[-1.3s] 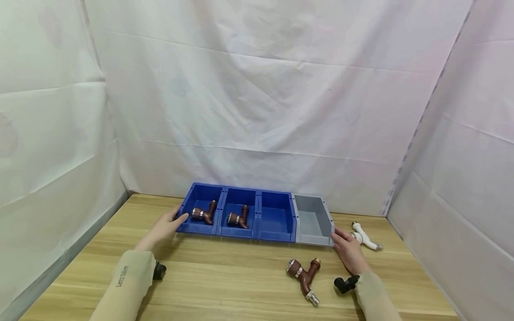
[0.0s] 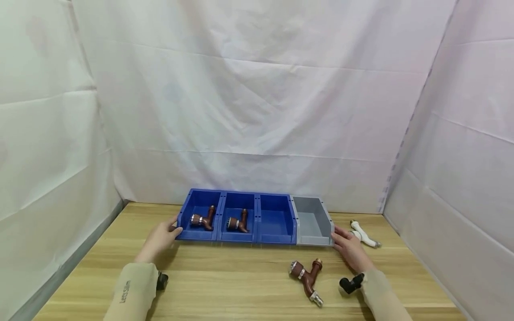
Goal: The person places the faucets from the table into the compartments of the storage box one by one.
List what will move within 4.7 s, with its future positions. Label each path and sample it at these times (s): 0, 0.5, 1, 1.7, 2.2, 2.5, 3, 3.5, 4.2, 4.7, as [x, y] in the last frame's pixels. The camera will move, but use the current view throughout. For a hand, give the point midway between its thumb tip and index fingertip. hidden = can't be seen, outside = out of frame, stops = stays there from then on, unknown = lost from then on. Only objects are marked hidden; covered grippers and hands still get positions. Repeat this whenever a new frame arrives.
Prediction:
right hand: [334, 231] [333, 226] [323, 235] [309, 273] [304, 285] stops

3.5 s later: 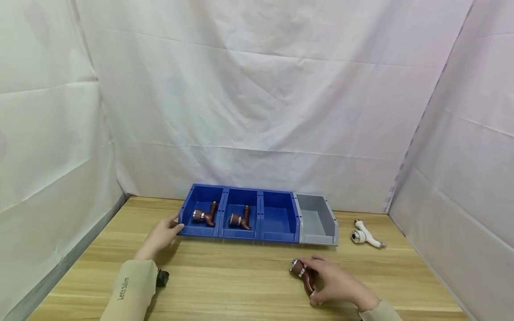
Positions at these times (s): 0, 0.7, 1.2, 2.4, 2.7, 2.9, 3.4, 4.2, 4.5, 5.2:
brown faucet with chrome fittings: [307, 276] [306, 276] [306, 276] [304, 268] [305, 266] [304, 265] [303, 263] [299, 257] [298, 253] [297, 248]
right hand: [306, 282] [306, 282] [306, 282] [303, 274] [304, 272] [303, 270] [302, 268] [298, 262] [298, 258] [296, 252]

